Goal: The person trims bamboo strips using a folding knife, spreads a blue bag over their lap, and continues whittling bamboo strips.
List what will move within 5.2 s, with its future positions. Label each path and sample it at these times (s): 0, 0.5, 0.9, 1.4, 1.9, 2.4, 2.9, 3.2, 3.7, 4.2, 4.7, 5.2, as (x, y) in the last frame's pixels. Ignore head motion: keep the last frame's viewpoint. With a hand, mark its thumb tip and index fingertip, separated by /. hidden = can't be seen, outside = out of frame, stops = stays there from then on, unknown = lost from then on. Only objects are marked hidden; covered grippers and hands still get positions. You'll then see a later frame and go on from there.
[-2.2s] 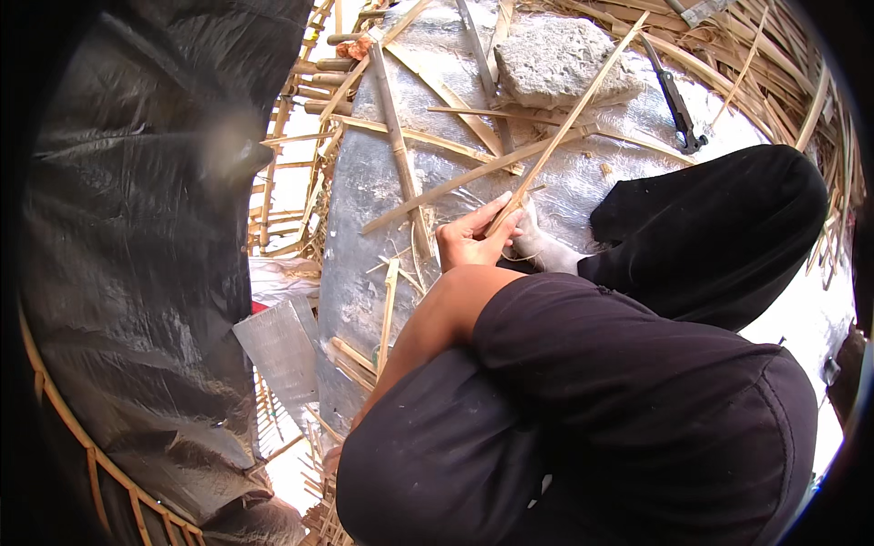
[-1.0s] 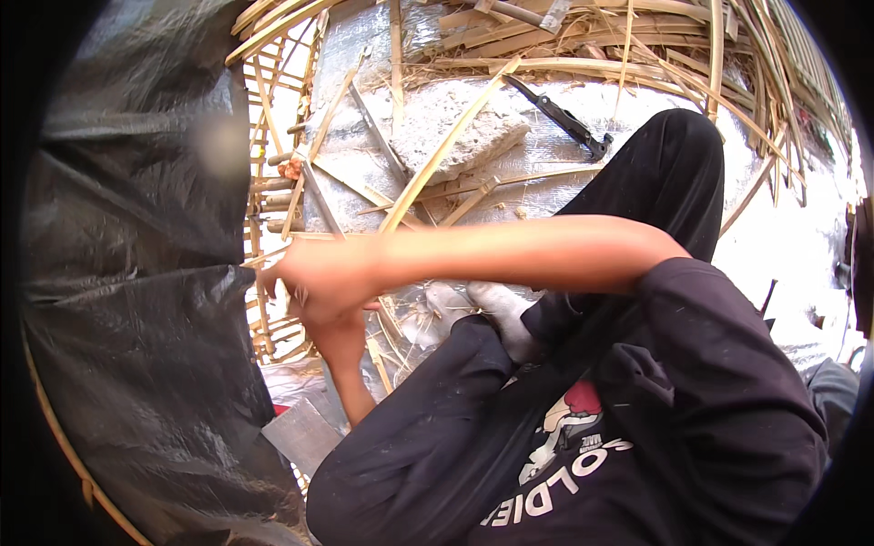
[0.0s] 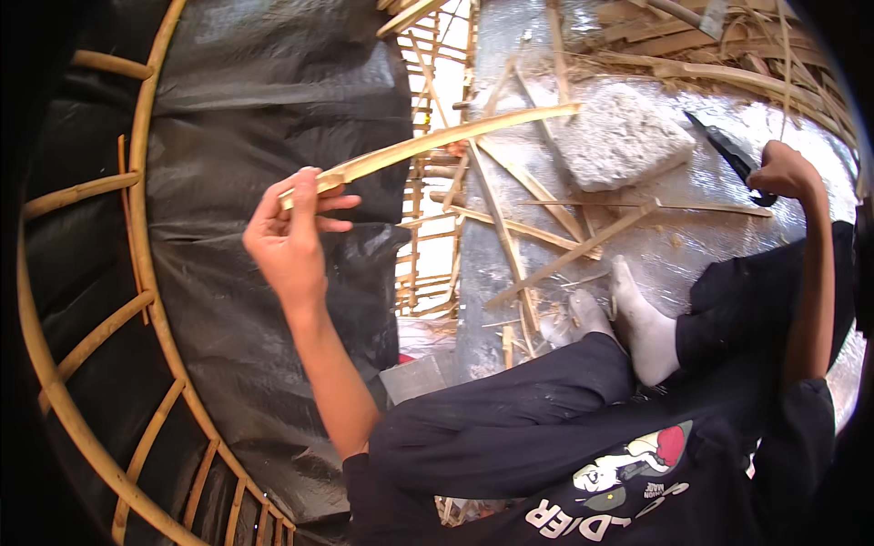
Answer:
pale bamboo strip with a node: (423, 143) (447, 136) (393, 152) (481, 112) (505, 122) (532, 128) (519, 126) (536, 126) (533, 103) (512, 133) (488, 141) (468, 127)
black folding knife: (731, 154) (730, 165) (732, 146) (543, 153) (545, 193) (581, 143) (637, 92) (543, 184) (568, 157) (579, 164) (565, 175) (622, 163)
left hand: (305, 176)/(315, 169) (290, 187)/(299, 175) (224, 211)/(247, 199) (374, 169)/(362, 154) (390, 175)/(389, 167) (432, 205)/(416, 190) (338, 249)/(339, 220) (433, 222)/(414, 211) (465, 198)/(443, 185) (457, 221)/(431, 213) (320, 236)/(324, 219) (283, 222)/(298, 214)
right hand: (755, 183)/(768, 186) (750, 180)/(768, 160) (737, 160)/(750, 158) (589, 198)/(589, 168) (578, 248)/(577, 203) (603, 183)/(603, 158) (649, 117)/(648, 118) (584, 231)/(581, 181) (592, 202)/(592, 165) (597, 199)/(601, 182) (584, 216)/(587, 204) (620, 163)/(609, 177)

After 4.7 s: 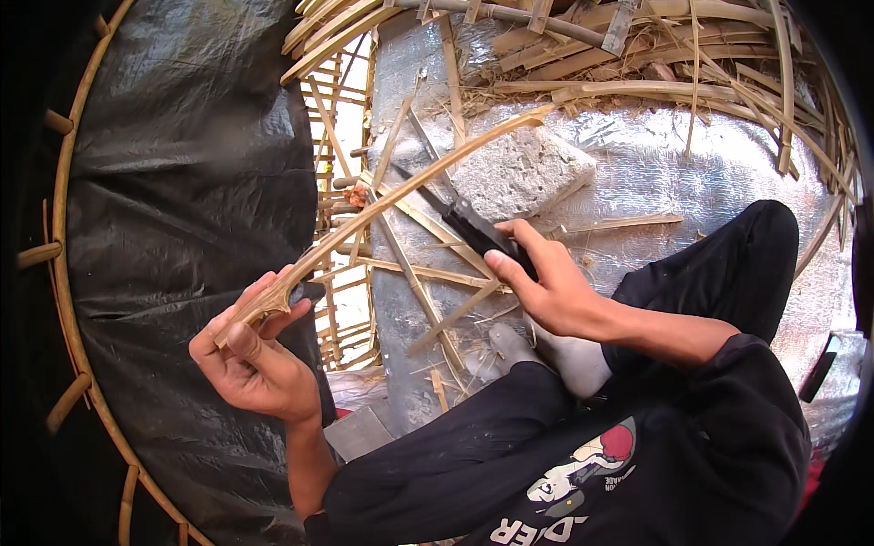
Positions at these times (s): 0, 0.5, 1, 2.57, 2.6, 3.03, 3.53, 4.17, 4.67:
pale bamboo strip with a node: (382, 203) (365, 185) (361, 176) (367, 209) (363, 211) (341, 205) (308, 212) hidden hidden
black folding knife: (467, 222) (522, 199) (518, 201) (486, 183) (486, 187) (567, 157) (605, 205) stops
blue woven plastic bag: hidden hidden hidden hidden hidden (633, 497) (633, 497) (789, 472) (748, 289)
left hand: (230, 326)/(232, 306) (195, 309)/(209, 295) (198, 297)/(222, 285) (281, 317)/(260, 296) (286, 308)/(263, 289) (290, 246)/(287, 236) (269, 216)/(269, 200) (254, 228)/(265, 224) (194, 268)/(201, 261)
right hand: (492, 261)/(494, 245) (525, 196)/(515, 212) (519, 236)/(509, 244) (502, 239)/(496, 205) (499, 241)/(493, 205) (570, 194)/(577, 175) (708, 212)/(736, 185) unknown

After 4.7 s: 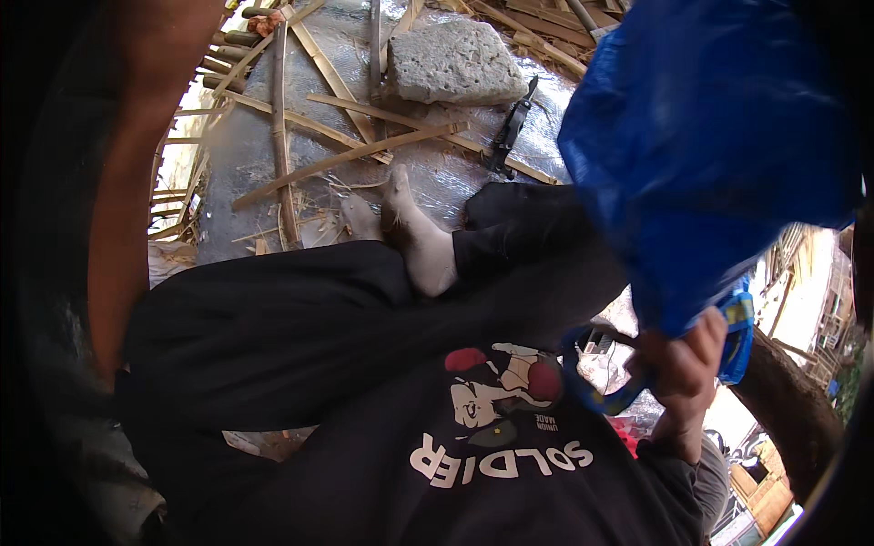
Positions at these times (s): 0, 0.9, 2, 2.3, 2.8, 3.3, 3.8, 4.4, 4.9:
pale bamboo strip with a node: hidden hidden (321, 20) (419, 8) stops
blue woven plastic bag: (710, 164) (780, 457) (514, 29) (487, 16) hidden (852, 237) hidden (465, 312) (445, 331)
right hand: (661, 339)/(676, 320) (628, 110)/(621, 73) (558, 102)/(604, 48) (596, 65)/(601, 55) (753, 235)/(780, 237) (735, 101)/(775, 76) (735, 238)/(752, 201) (556, 391)/(562, 365) (542, 332)/(552, 315)

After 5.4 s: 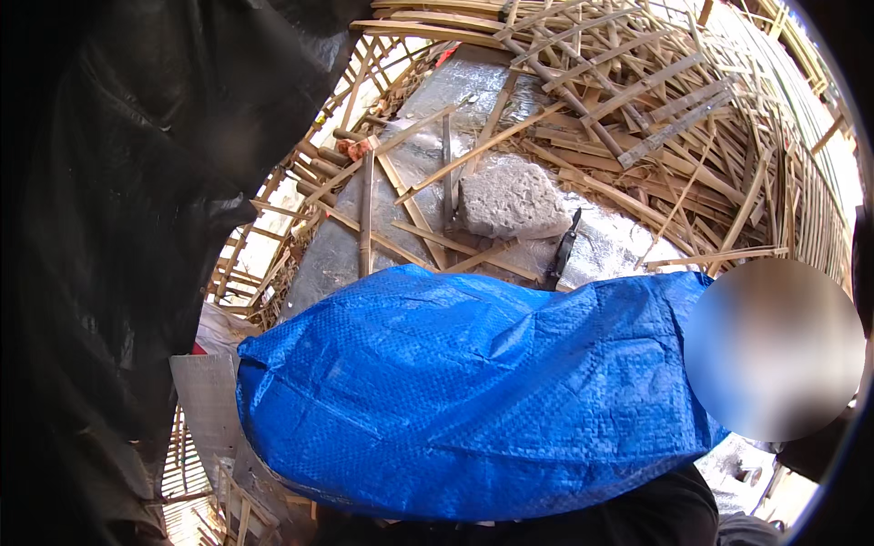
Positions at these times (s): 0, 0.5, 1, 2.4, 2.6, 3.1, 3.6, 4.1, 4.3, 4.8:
black folding knife: (564, 250) (561, 255) (635, 252) (513, 117) (517, 112) (568, 106) (551, 113) (519, 119) (521, 115) (524, 112)
blue woven plastic bag: (471, 393) (484, 334) stops
flat tan bamboo strip: (478, 258) (455, 270) (374, 248) (465, 92) (461, 106) (454, 114) (354, 80) (398, 75) (399, 72) (384, 70)
left hand: (367, 360)/(361, 345) (429, 279)/(423, 274) (396, 256)/(393, 248) (460, 106)/(454, 123) (470, 113)/(459, 131) (449, 124)/(445, 131) (349, 67)/(357, 67) (386, 65)/(401, 68) (385, 63)/(402, 66) (360, 63)/(379, 68)
right hand: (566, 288)/(578, 297) (565, 268)/(582, 278) (636, 257)/(614, 268) (524, 151)/(517, 112) (532, 147)/(525, 110) (567, 136)/(578, 105) (555, 141)/(565, 111) (530, 156)/(526, 119) (532, 154)/(526, 117) (542, 151)/(534, 116)

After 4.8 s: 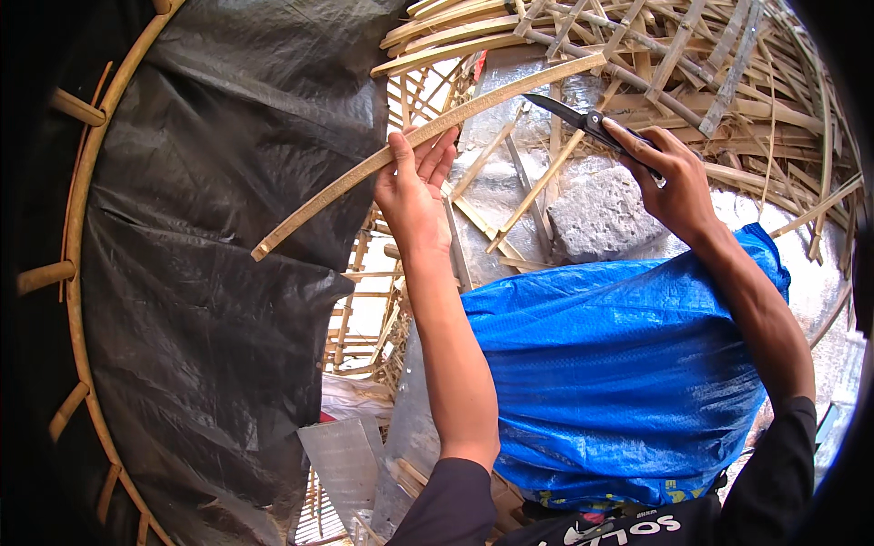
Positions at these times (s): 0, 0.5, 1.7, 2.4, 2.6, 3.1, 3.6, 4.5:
black folding knife: (598, 128) (594, 136) (584, 149) (582, 148) (586, 145) (590, 133) (602, 113) (593, 128)
flat tan bamboo strip: (421, 135) (422, 138) (447, 138) (492, 137) (511, 140) (533, 140) (557, 139) (525, 132)
left hand: (391, 134)/(417, 126) (416, 127)/(439, 124) (480, 143)/(482, 128) (532, 157)/(539, 151) (547, 163)/(554, 155) (582, 185)/(589, 176) (603, 204)/(611, 197) (570, 164)/(574, 152)
right hand: (630, 161)/(608, 125) (631, 164)/(602, 135) (624, 178)/(593, 150) (625, 173)/(591, 148) (626, 172)/(593, 145) (633, 170)/(602, 133) (641, 154)/(616, 111) (642, 162)/(606, 125)

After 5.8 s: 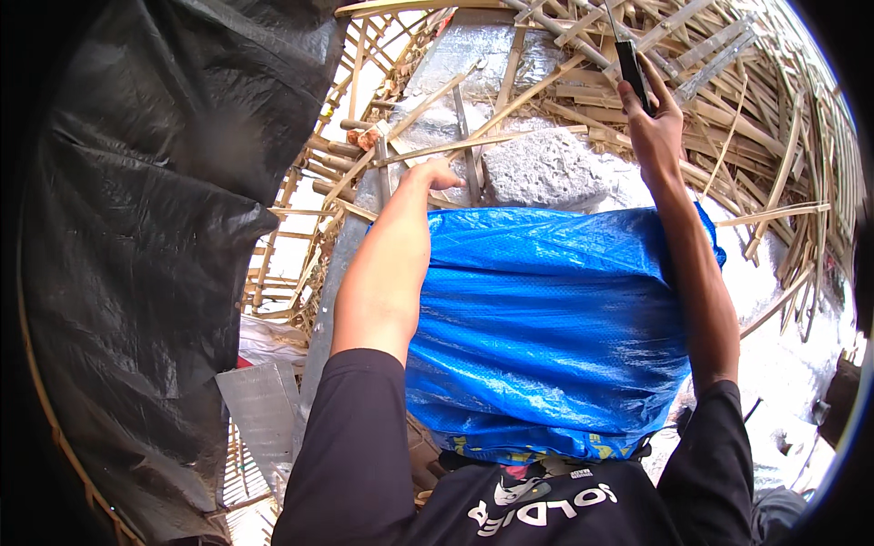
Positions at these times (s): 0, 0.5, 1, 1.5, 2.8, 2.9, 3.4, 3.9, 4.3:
black folding knife: (628, 61) (644, 100) (546, 152) (600, 128) (558, 102) (561, 116) (560, 135) (558, 145) (560, 146)
flat tan bamboo strip: (471, 143) (417, 180) (460, 166) stops
left hand: (461, 188)/(440, 168) (374, 181)/(365, 180) (403, 208)/(395, 220) (202, 277)/(185, 245) (437, 196)/(505, 169) (443, 198)/(513, 175) (491, 207)/(518, 178) (506, 208)/(514, 183) (504, 203)/(522, 186)
right hand: (623, 84)/(638, 57) (646, 116)/(641, 107) (565, 167)/(557, 146) (609, 146)/(605, 125) (547, 141)/(536, 131) (547, 160)/(527, 138) (538, 190)/(525, 145) (528, 191)/(523, 152) (527, 190)/(523, 156)

